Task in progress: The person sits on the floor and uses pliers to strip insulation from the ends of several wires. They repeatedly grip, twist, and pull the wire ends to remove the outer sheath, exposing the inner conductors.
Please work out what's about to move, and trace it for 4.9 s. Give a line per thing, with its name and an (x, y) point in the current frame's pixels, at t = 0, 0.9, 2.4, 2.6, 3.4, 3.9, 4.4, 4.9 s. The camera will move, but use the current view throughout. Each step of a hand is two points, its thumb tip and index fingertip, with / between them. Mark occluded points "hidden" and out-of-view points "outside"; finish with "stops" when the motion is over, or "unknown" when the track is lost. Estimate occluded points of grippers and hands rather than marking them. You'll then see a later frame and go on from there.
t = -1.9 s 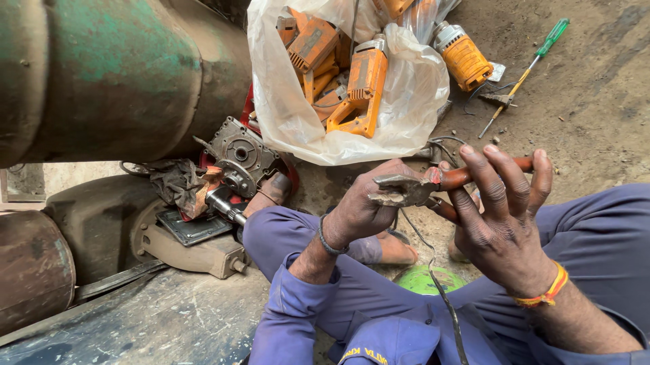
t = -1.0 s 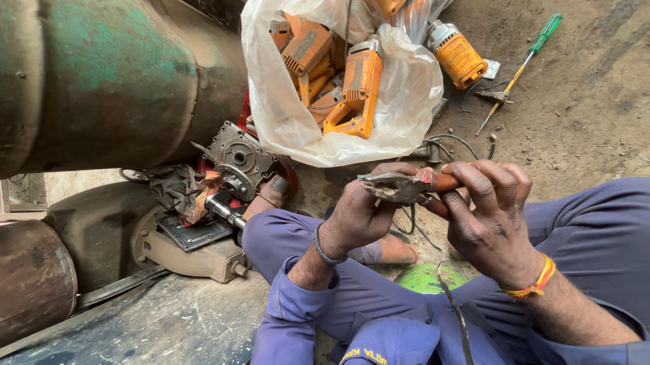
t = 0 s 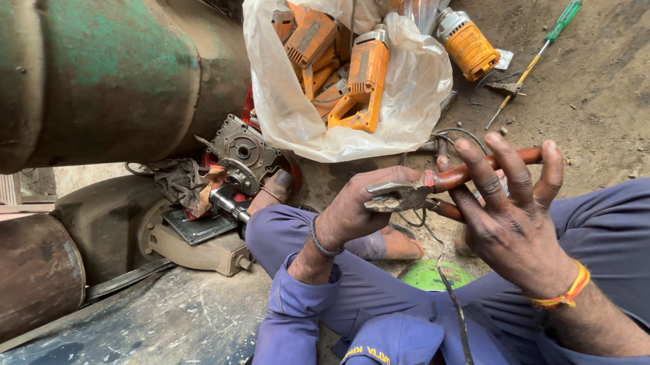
black electrical cable: (422, 222) (430, 225) (436, 221) (438, 223) (445, 222) (441, 224) (449, 216) (449, 215)
left hand: (404, 205)/(427, 181) (401, 206)/(428, 180) (394, 199)/(402, 179) (399, 199)/(403, 181) (392, 191)/(403, 180) (398, 198)/(403, 183) (386, 186)/(403, 168) (400, 196)/(401, 179)
right hand: (447, 206)/(447, 164) (445, 207)/(448, 170) (440, 207)/(443, 164) (438, 207)/(440, 166) (443, 211)/(452, 186) (451, 202)/(444, 164) (445, 206)/(452, 166) (468, 204)/(454, 168)

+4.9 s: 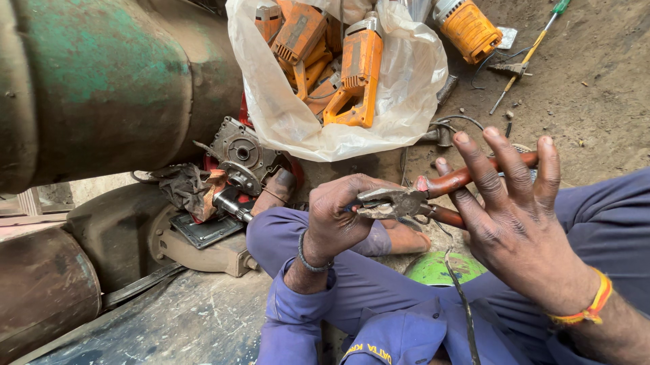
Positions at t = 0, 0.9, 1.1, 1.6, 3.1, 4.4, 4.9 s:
black electrical cable: (439, 225) (446, 228) (450, 237) (463, 262) (460, 269) (445, 228) (447, 230)
left hand: (387, 206)/(386, 190) (378, 199)/(391, 188) (380, 202)/(394, 191) (382, 201)/(391, 189) (357, 201)/(385, 195) (376, 191)/(375, 177) (366, 197)/(365, 183)
right hand: (460, 210)/(443, 174) (440, 211)/(444, 170) (439, 212)/(444, 167) (436, 212)/(438, 167) (443, 206)/(444, 167) (444, 210)/(450, 166) (458, 214)/(463, 165)

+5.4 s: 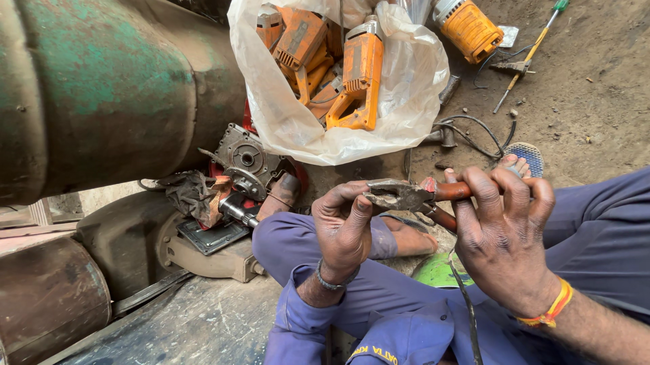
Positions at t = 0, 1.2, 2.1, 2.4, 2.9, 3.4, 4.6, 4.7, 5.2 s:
red-handled pliers: (428, 196) (412, 205) (408, 200) (404, 195) (416, 187) (410, 193) (451, 154) (451, 154) (456, 154)
black electrical cable: (450, 253) (439, 257) (438, 256) (435, 255) (447, 247) (438, 253) (406, 259) (411, 259) (419, 259)
left hand: (364, 202)/(366, 190) (341, 209)/(372, 198) (341, 200)/(366, 193) (343, 196)/(368, 185) (358, 190)/(378, 175) (354, 195)/(370, 179) (415, 219)/(420, 209) (417, 220)/(420, 210) (423, 221)/(425, 206)
right hand: (447, 214)/(452, 176) (427, 212)/(421, 175) (431, 212)/(423, 170) (425, 216)/(426, 171) (445, 210)/(441, 167) (430, 209)/(431, 181) (450, 207)/(444, 206) (449, 207)/(443, 207) (460, 205)/(445, 203)

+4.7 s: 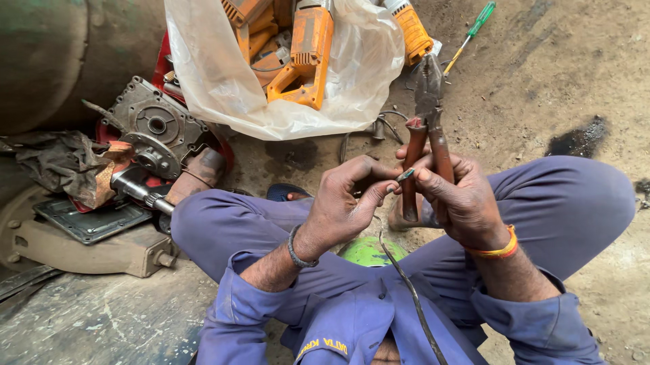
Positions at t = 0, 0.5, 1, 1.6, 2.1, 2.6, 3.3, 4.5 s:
red-handled pliers: (428, 122) (432, 122) (431, 135) (391, 159) (391, 164) (378, 171) (377, 173) (378, 180)
black electrical cable: (381, 225) (390, 224) (370, 193) (363, 184) (370, 183) (360, 191) (359, 188) (351, 192)
left hand: (391, 185)/(395, 175) (399, 186)/(401, 171) (354, 141)/(362, 133) (343, 135)/(346, 122) (347, 138)/(351, 128) (344, 135)/(340, 131) (342, 131)/(343, 132) (335, 142)/(332, 130)
right hand: (420, 174)/(412, 175) (431, 172)/(415, 170) (418, 185)/(414, 149) (405, 190)/(396, 168) (402, 190)/(398, 171) (390, 208)/(384, 203) (386, 231)/(380, 233) (408, 242)/(376, 229)

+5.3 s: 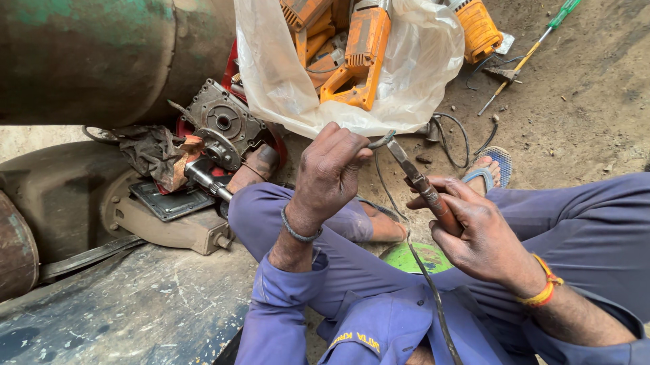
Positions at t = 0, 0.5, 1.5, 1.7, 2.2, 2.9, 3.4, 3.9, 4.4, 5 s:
red-handled pliers: (421, 186) (424, 189) (414, 202) (421, 190) (419, 190) (423, 195) (418, 194) (420, 197) (418, 207) (422, 199)
black electrical cable: (391, 199) (392, 199) (399, 207) (392, 204) (393, 201) (394, 206) (390, 208) (392, 205) (390, 214) (378, 216)
left hand: (368, 151)/(364, 146) (375, 153)/(367, 148) (373, 156)/(368, 151) (365, 156)/(359, 151) (369, 155)/(363, 149) (382, 163)/(371, 152) (375, 163)/(366, 153) (376, 165)/(369, 155) (376, 170)/(370, 165) (377, 161)/(383, 162)
right hand: (441, 229)/(417, 204) (441, 230)/(418, 212) (431, 229)/(421, 223) (440, 233)/(419, 214) (439, 232)/(416, 212) (439, 233)/(421, 219) (435, 236)/(414, 214) (434, 228)/(420, 216) (434, 241)/(419, 234) (430, 247)/(427, 251)

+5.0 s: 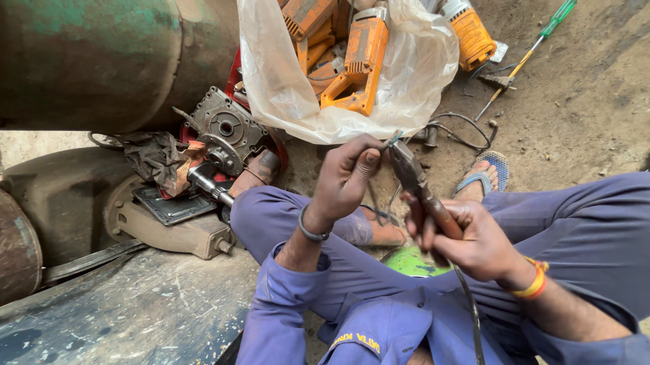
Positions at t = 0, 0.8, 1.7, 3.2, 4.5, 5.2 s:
red-handled pliers: (420, 193) (427, 184) (415, 205) (411, 204) (424, 216) (424, 203)
black electrical cable: (378, 208) (406, 199) (387, 206) (375, 204) (383, 199) (396, 212)
left hand: (376, 154)/(382, 157) (393, 147)/(391, 133) (380, 158)/(376, 144) (364, 187)/(372, 154) (376, 186)/(373, 160) (376, 172)/(380, 182)
right hand: (428, 240)/(426, 244) (445, 224)/(426, 205) (429, 261)/(438, 264) (427, 236)/(413, 224) (439, 240)/(418, 236) (432, 220)/(427, 208)

